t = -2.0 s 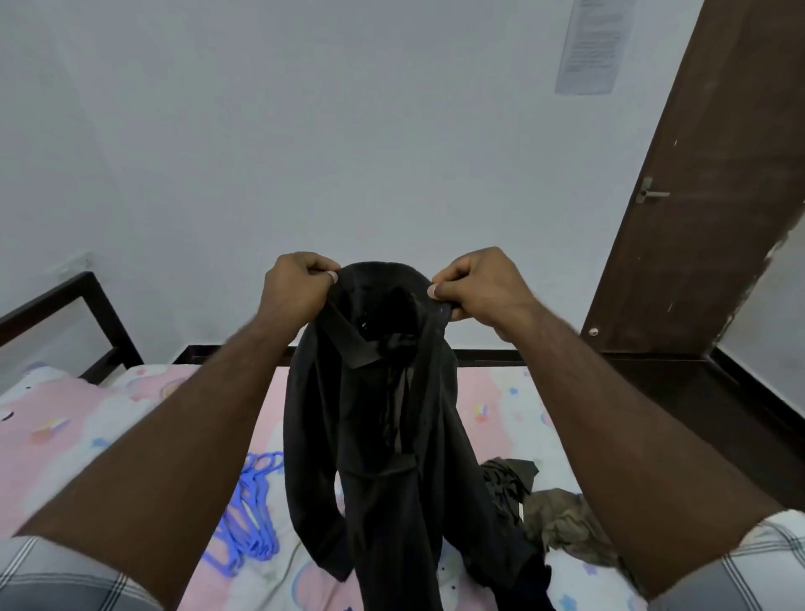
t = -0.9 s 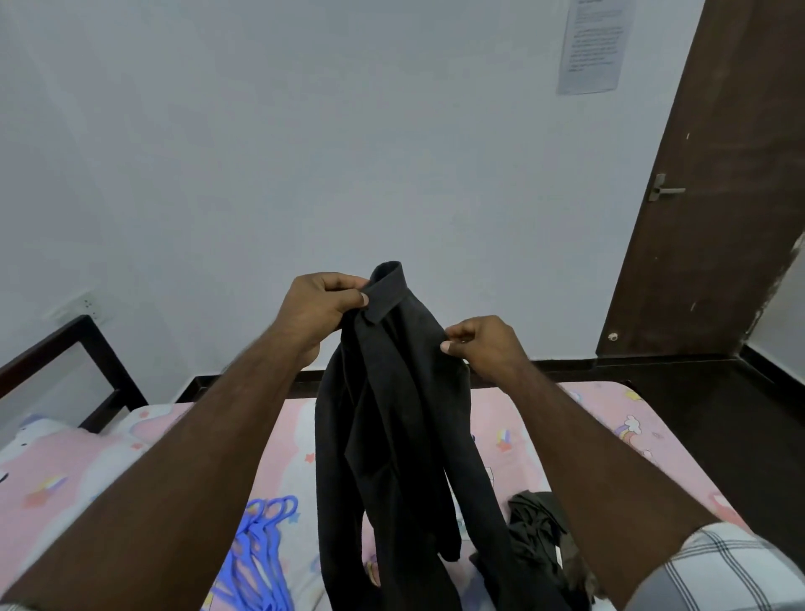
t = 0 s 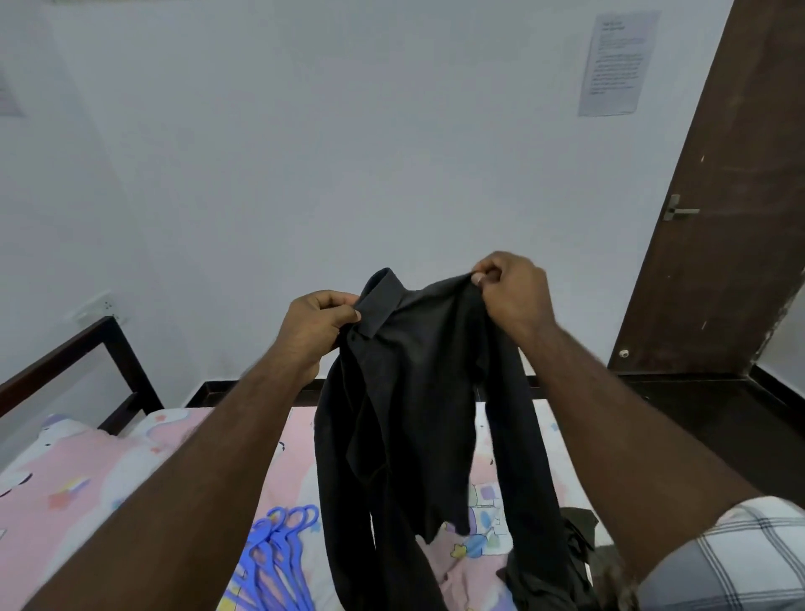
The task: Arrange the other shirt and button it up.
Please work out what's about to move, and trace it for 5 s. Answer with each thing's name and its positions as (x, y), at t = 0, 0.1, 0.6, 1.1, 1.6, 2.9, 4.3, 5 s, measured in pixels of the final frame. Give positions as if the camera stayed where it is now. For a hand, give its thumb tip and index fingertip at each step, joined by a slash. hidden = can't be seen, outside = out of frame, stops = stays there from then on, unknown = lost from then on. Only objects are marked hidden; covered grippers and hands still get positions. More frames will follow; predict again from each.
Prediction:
black button-up shirt: (415, 422) (426, 420) (478, 413) (477, 443) (443, 468) outside (411, 557) (418, 568)
left hand: (355, 318)/(361, 308) (358, 327)/(362, 317) (371, 390)/(376, 379) (382, 434)/(388, 430) (301, 321)/(306, 323) (265, 503)/(262, 512) (367, 494)/(372, 496) (392, 510)/(392, 513)
right hand: (480, 277)/(475, 277) (480, 257)/(472, 258) (493, 223)/(478, 221) (524, 219)/(512, 216) (584, 298)/(575, 300) (612, 503)/(606, 503) (461, 505)/(463, 508) (452, 517)/(460, 524)

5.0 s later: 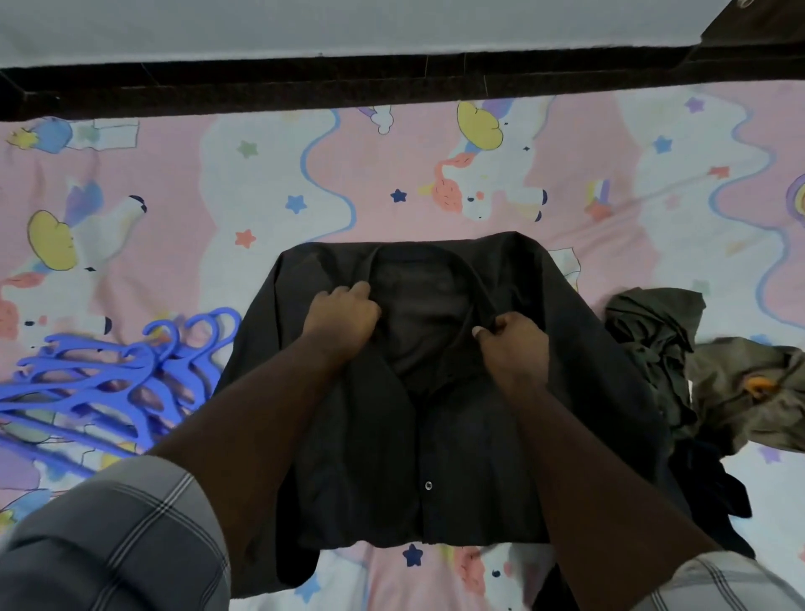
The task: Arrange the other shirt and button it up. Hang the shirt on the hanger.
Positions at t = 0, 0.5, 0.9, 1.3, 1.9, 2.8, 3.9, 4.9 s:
blue plastic hanger: (113, 384) (113, 384) (113, 384) (113, 384) (113, 407) (336, 307) (308, 254) (414, 271)
left hand: (370, 320)/(371, 319) (404, 235)/(391, 205) (333, 339)/(331, 325) (174, 454)/(174, 446) (117, 473)/(117, 474) (273, 317)/(258, 271) (262, 223)/(279, 224) (336, 263)/(345, 267)
right hand: (479, 328)/(490, 334) (451, 281)/(459, 262) (422, 347)/(422, 336) (280, 424)/(273, 412) (158, 451)/(165, 440) (426, 386)/(411, 395) (482, 262)/(479, 274) (421, 291)/(415, 287)

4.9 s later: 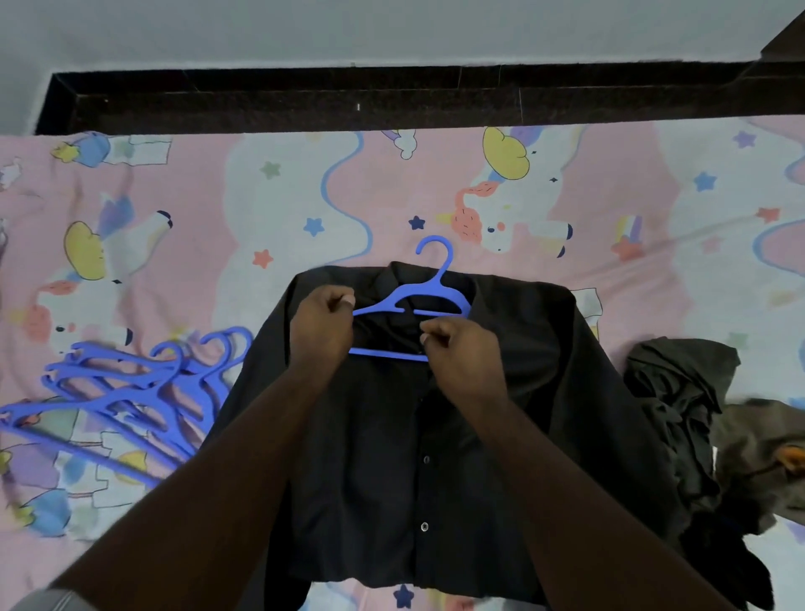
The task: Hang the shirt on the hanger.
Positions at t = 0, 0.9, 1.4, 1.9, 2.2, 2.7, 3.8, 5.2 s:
blue plastic hanger: (425, 306) (421, 305) (436, 302) (455, 301) (464, 292) (478, 284) (440, 319) (440, 319)
left hand: (345, 295)/(355, 299) (385, 277)/(403, 267) (361, 288)/(357, 295) (324, 290)/(333, 287) (317, 300)/(322, 290) (309, 294)/(315, 283) (420, 426)/(415, 415) (419, 409)/(423, 410)
right hand: (429, 332)/(424, 325) (424, 286)/(415, 282) (447, 287)/(432, 276) (467, 285)/(451, 270) (488, 283)/(464, 269) (497, 282)/(477, 263) (431, 411)/(442, 413) (437, 417)/(444, 411)

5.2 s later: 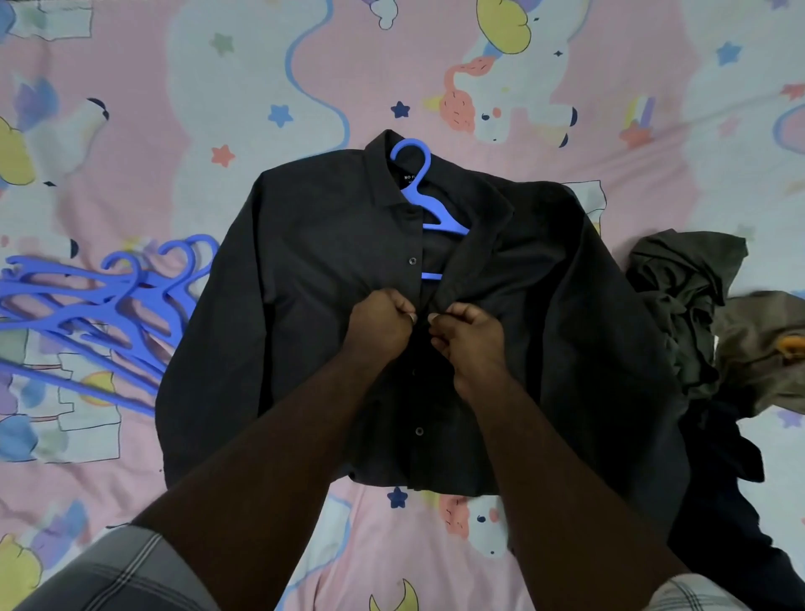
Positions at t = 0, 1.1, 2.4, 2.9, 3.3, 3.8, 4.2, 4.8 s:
left hand: (408, 315)/(413, 316) (413, 311)/(414, 307) (403, 309)/(395, 305) (400, 269)/(409, 257) (406, 263)/(410, 262) (413, 263)/(417, 258) (409, 256)/(416, 253) (404, 258)/(403, 246)
right hand: (428, 321)/(436, 313) (425, 318)/(435, 303) (430, 261)/(444, 267) (432, 276)/(434, 277) (428, 274)/(430, 281) (419, 268)/(423, 282) (419, 264)/(409, 265) (419, 270)/(413, 267)

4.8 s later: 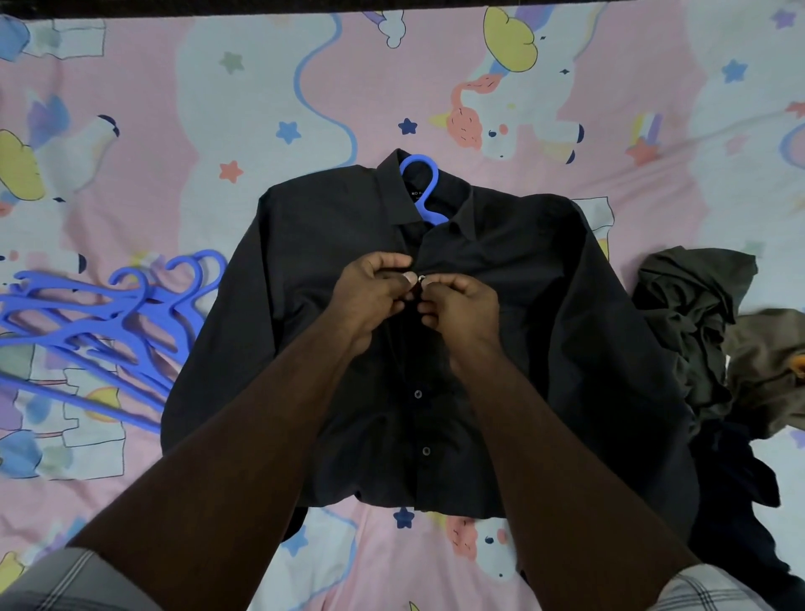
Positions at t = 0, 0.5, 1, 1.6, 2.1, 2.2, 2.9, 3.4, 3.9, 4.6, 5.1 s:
black button-up shirt: (420, 355) (419, 352) (417, 353) (420, 345) (418, 347) (418, 350) (416, 351) (415, 348) (411, 347) (369, 370) hidden
blue plastic hanger: (430, 219) (430, 219) (430, 219) (430, 219) (430, 219) (430, 219) (430, 219) (430, 219) (427, 219) outside hidden
left hand: (412, 275)/(410, 263) (420, 280)/(420, 282) (420, 240)/(419, 236) (416, 226)/(417, 221) (412, 241)/(415, 233) (409, 242)/(415, 234) (403, 255)/(409, 240) (397, 249)/(389, 242) (388, 254)/(383, 245) outside unknown
right hand: (427, 287)/(421, 285) (433, 235)/(441, 254) (436, 263)/(444, 267) (428, 240)/(433, 249) (416, 255)/(416, 250) (417, 261)/(415, 250) (417, 260)/(411, 257) (470, 201)/(461, 203) (425, 167)/(435, 170) outside unknown

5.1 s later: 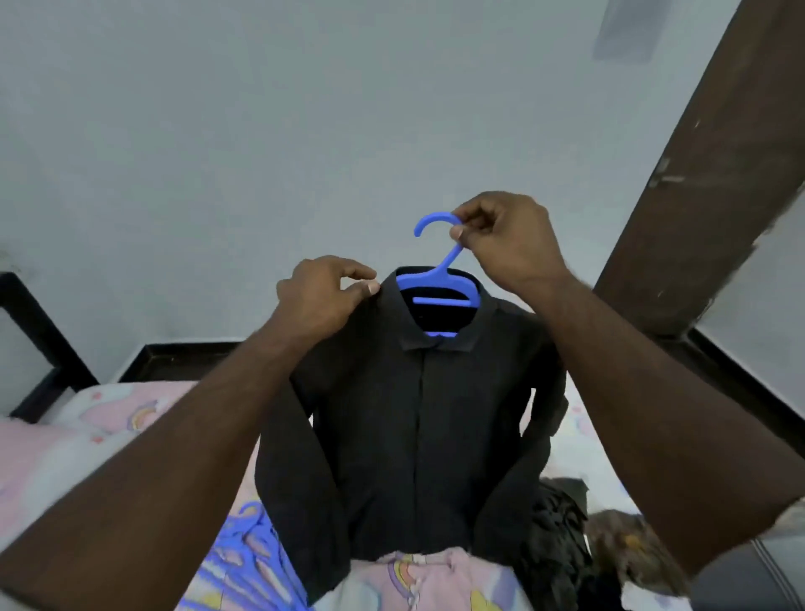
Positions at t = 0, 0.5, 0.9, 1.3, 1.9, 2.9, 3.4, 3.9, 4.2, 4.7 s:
black button-up shirt: (421, 428) (469, 406) (524, 462) (548, 591) outside outside outside outside hidden hidden
blue plastic hanger: (438, 285) (516, 246) (563, 274) (567, 317) (118, 314) outside outside hidden hidden hidden
left hand: (375, 277)/(373, 274) (400, 201)/(389, 180) (443, 243)/(426, 212) (490, 109)/(496, 130) outside unknown
right hand: (459, 224)/(456, 218) (507, 150)/(504, 140) (544, 142)/(542, 132) (559, 146)/(553, 127) (474, 324)/(441, 320) (408, 230)/(373, 227) (319, 306)/(283, 280) (217, 306)/(177, 270) (83, 454)/outside unknown

